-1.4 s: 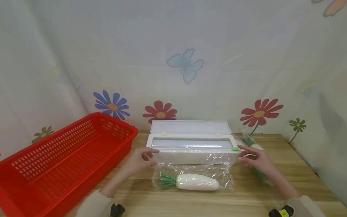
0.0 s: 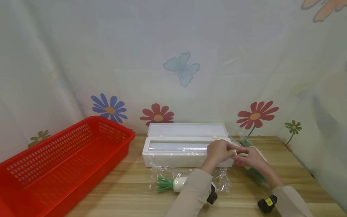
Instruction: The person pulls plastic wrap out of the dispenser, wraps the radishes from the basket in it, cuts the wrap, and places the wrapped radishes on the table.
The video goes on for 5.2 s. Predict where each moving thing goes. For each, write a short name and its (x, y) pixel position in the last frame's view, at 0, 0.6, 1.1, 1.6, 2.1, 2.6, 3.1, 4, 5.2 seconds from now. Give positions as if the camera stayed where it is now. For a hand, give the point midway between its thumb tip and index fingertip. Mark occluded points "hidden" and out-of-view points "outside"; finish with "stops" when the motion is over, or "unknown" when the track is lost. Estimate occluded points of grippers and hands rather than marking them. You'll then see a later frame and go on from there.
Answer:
sheet of clear plastic wrap: (187, 171) (187, 171) (187, 171) (187, 171) (187, 171) (187, 171) (188, 177) (188, 184) (189, 184)
small green cutter slider: (233, 151) hidden hidden hidden (146, 151) stops
left hand: (230, 150) (223, 150) (183, 151) (145, 149) (141, 155) (146, 167) (154, 168) (151, 174) (152, 183)
right hand: (227, 150) (227, 149) (226, 149) (227, 149) (228, 153) (226, 165) (215, 170) (219, 175) (217, 182)

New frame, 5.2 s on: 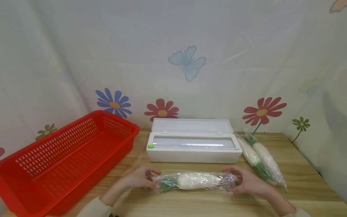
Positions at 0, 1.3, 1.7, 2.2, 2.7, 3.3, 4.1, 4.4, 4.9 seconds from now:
left hand: (157, 178) (157, 174) (158, 175) (159, 174) (160, 180) (169, 174) (190, 179) (189, 181) (183, 181)
right hand: (221, 178) (220, 173) (218, 175) (221, 173) (220, 177) (230, 158) (229, 145) stops

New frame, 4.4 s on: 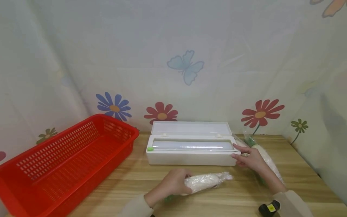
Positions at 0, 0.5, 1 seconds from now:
white radish with green leaves: (194, 184) (189, 182) (135, 182)
sheet of clear plastic wrap: (196, 183) (190, 182) (137, 181)
left hand: (188, 184) (182, 183) (134, 183)

